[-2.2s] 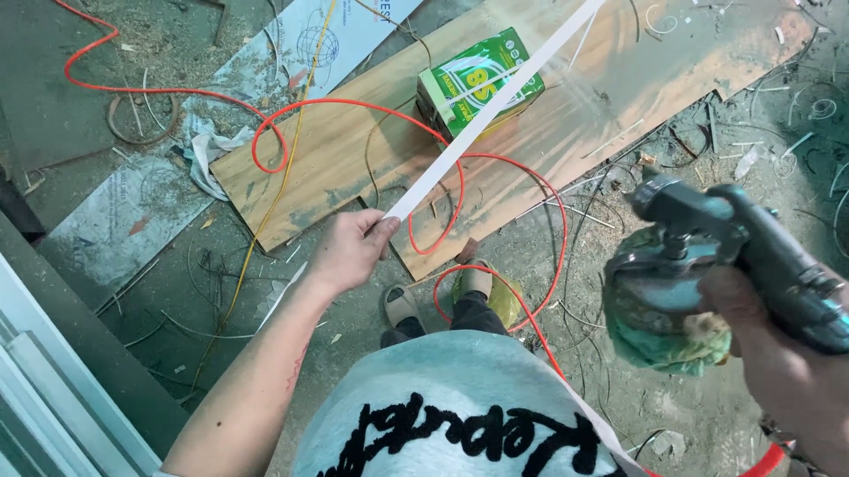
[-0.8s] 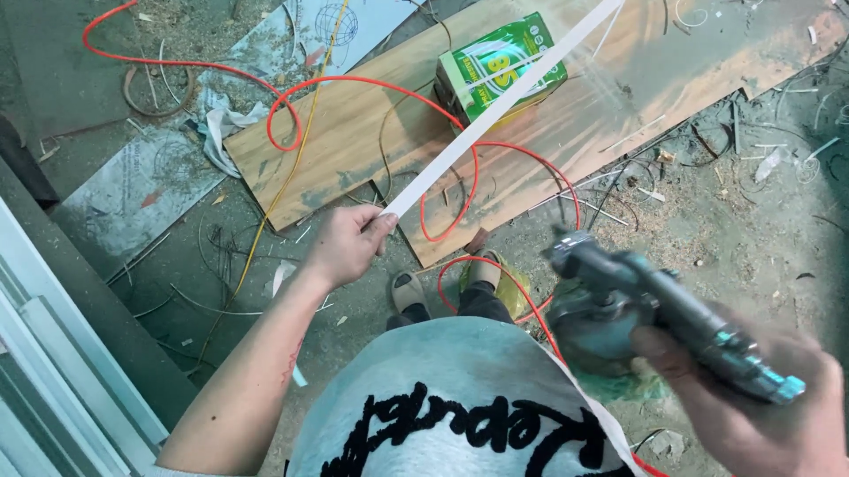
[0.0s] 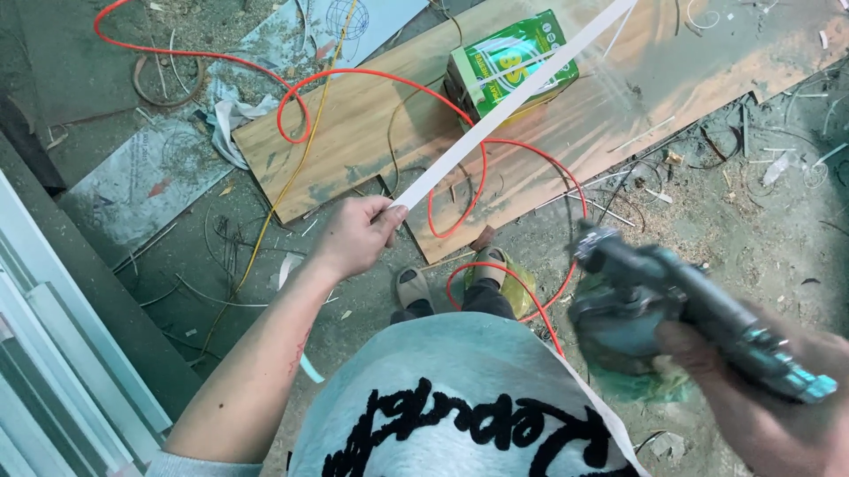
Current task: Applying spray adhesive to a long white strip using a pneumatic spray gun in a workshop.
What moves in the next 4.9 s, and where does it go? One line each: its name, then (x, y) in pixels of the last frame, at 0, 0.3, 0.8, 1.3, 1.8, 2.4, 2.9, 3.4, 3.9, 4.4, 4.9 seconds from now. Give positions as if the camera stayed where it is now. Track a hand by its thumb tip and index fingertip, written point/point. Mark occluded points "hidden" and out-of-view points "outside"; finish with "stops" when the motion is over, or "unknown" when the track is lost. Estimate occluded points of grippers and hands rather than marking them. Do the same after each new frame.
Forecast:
long white strip: (487, 125) (478, 128) (457, 143) (444, 148) (440, 158) (447, 173) (386, 211) (341, 229) (334, 234) (316, 244) (290, 264)
pneumatic spray gun: (661, 305) (638, 305) (623, 299) (600, 309) (549, 340) (565, 341) (446, 402) (448, 414) (429, 435) (398, 451) outside
left hand: (403, 209)/(393, 238) (388, 219)/(379, 244) (369, 230)/(359, 258) (353, 241)/(342, 271) (344, 253)/(333, 284) (344, 269)/(339, 294) (299, 295)/(286, 322) (275, 306)/(266, 330) (262, 313)/(251, 339) (242, 327)/(232, 355) (215, 345)/(204, 373)
right hand: (671, 333)/(678, 301) (648, 339)/(651, 289) (625, 327)/(632, 294) (603, 339)/(616, 299) (555, 370)/(555, 322) (576, 368)/(573, 319) (452, 433)/(456, 386) (444, 442)/(464, 408) (421, 462)/(444, 433) outside/(415, 452) outside

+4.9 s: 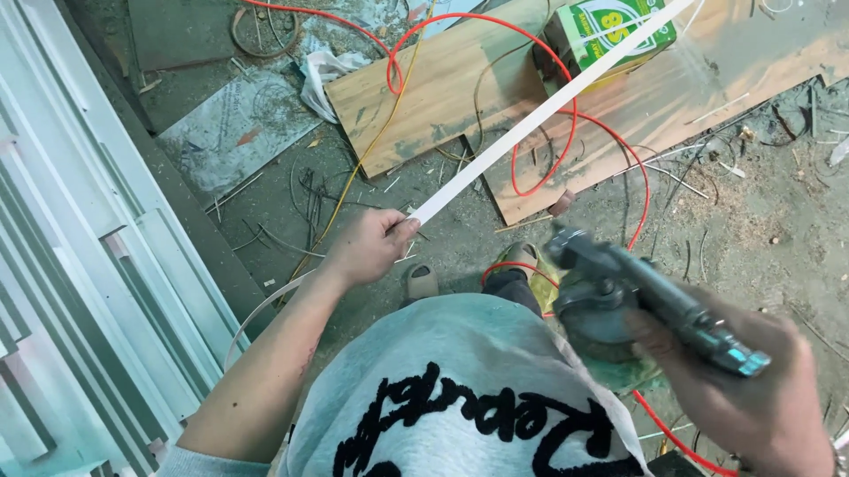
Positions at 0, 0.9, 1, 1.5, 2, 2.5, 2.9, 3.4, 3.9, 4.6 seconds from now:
long white strip: (513, 136) (490, 153) (486, 157) (453, 188) (451, 227) (435, 245) (414, 256) (387, 260) (359, 266) (333, 272)
pneumatic spray gun: (629, 302) (618, 296) (596, 302) (569, 365) (609, 447) (585, 476) outside outside outside outside
left hand: (419, 223)/(406, 250) (388, 237)/(370, 269) (382, 240)/(361, 273) (364, 266)/(352, 298) (381, 281)/(367, 315) (373, 297)/(355, 332) (353, 307)/(337, 340) (322, 314)/(313, 340) (292, 323)/(280, 354) (258, 336)/(243, 372)
right hand: (638, 330)/(641, 299) (634, 336)/(641, 300) (612, 337)/(613, 315) (578, 393)/(593, 371) (610, 468)/(620, 440) outside/(606, 473) outside outside outside outside

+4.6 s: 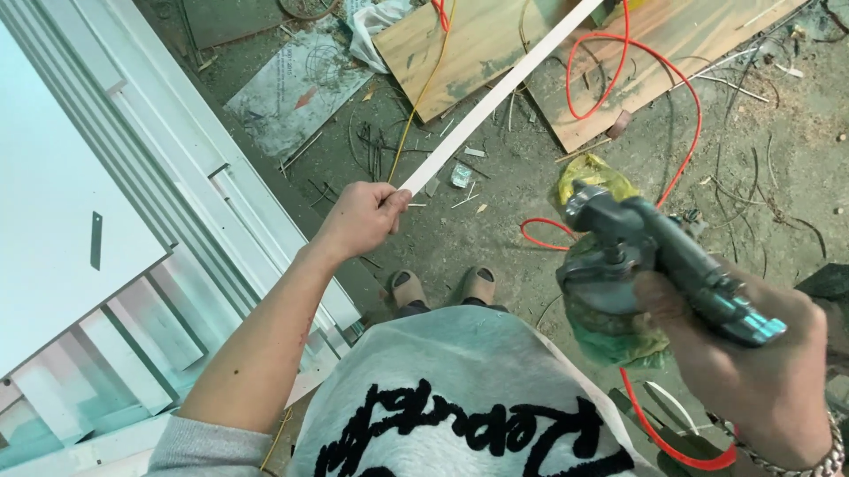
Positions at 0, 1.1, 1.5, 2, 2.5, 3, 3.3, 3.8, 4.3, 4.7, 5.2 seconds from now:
long white strip: (482, 110) (458, 126) (466, 126) (472, 122) (465, 129) (476, 128) (510, 117) (587, 83) (636, 95) (687, 161) (525, 168)
pneumatic spray gun: (642, 268) (587, 287) (582, 295) (601, 292) (541, 312) (572, 274) (640, 271) (728, 260) (715, 223) (718, 212) (627, 200)
left hand: (408, 193)/(398, 227) (375, 220)/(372, 248) (383, 219)/(375, 251) (385, 218)/(382, 246) (377, 228)/(366, 259) (393, 219)/(384, 246) (426, 200)/(415, 226) (501, 168)/(514, 174) (616, 139)/(626, 144) (646, 213)/(648, 228) (417, 328)/(419, 345)
right hand: (646, 285)/(666, 269) (591, 309)/(615, 339) (586, 321)/(593, 291) (602, 313)/(612, 306) (546, 331)/(545, 289) (580, 311)/(582, 270) (644, 305)/(643, 267) (732, 284)/(730, 257) (721, 243)/(715, 251) (713, 229)/(753, 197) (635, 223)/(659, 213)

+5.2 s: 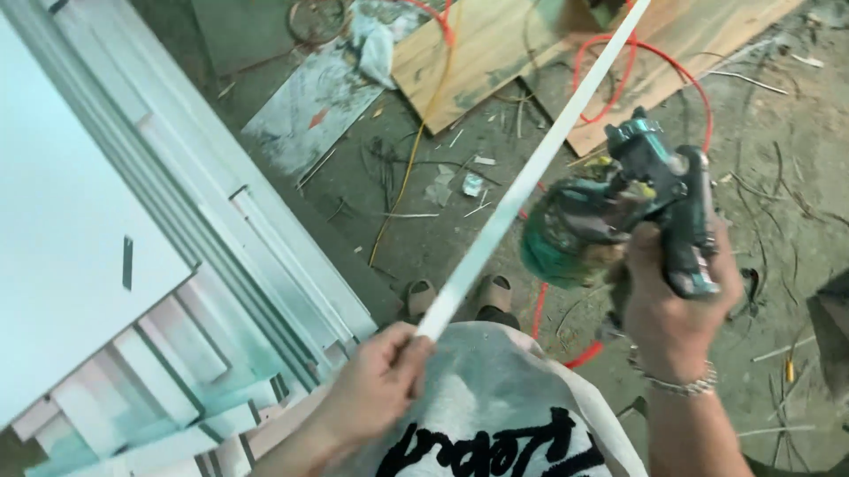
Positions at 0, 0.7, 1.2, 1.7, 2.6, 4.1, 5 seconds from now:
long white strip: (528, 178) (437, 150) (483, 94) (546, 79) (457, 154) outside outside
pneumatic spray gun: (630, 205) (577, 258) (614, 257) (666, 253) (582, 237) outside outside
left hand: (428, 338)/(430, 356) (335, 282)/(343, 297) (344, 251)/(350, 270) (413, 201)/(411, 224) (390, 238)/(392, 255) outside outside
right hand: (639, 228)/(663, 217) (591, 277)/(594, 242) (622, 273)/(624, 238) (672, 265)/(672, 245) (585, 238)/(592, 239) outside outside

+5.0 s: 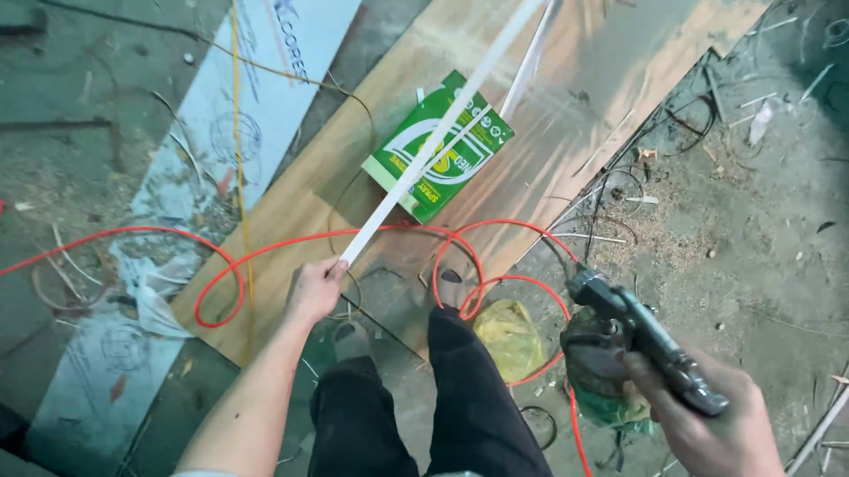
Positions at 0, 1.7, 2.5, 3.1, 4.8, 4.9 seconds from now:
long white strip: (438, 135) (487, 169) (463, 161) (447, 148) hidden (428, 259)
pneumatic spray gun: (621, 344) hidden (509, 244) (501, 228) (557, 282) (553, 294)
left hand: (341, 264)/(346, 265) (388, 221)/(394, 226) (357, 221)/(364, 228) (336, 236)/(340, 245) unknown

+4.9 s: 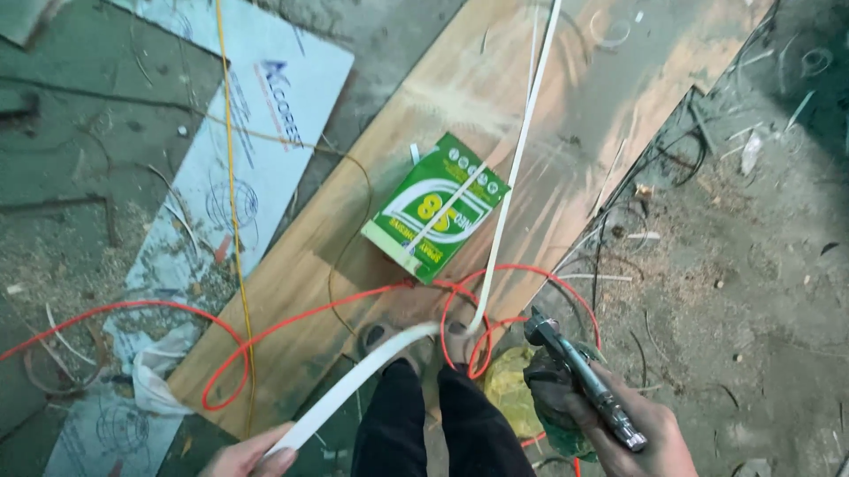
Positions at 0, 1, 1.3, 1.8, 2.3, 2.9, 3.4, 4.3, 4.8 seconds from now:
long white strip: (435, 327) (483, 213) (480, 230) (486, 291) (495, 280) (492, 244) (480, 273) (487, 268) (488, 267)
pneumatic spray gun: (573, 379) (524, 319) (527, 302) (513, 320) (520, 323) (503, 318) (492, 318) (488, 346) (466, 354)
left hand: (289, 452)/(296, 430) (388, 293)/(386, 285) (367, 297)/(374, 295) (356, 301)/(363, 298) (362, 303)/(369, 300) (357, 286)/(363, 282) (343, 279)/(351, 278) (347, 279)/(356, 279) (350, 280)/(357, 278)
right hand: (573, 406)/(583, 374) (524, 333)/(524, 317) (528, 310)/(541, 327) (512, 330)/(514, 323) (518, 333)/(523, 329) (501, 325)/(507, 337) (489, 321)/(496, 325) (486, 354)/(492, 360) (461, 359)/(472, 343)

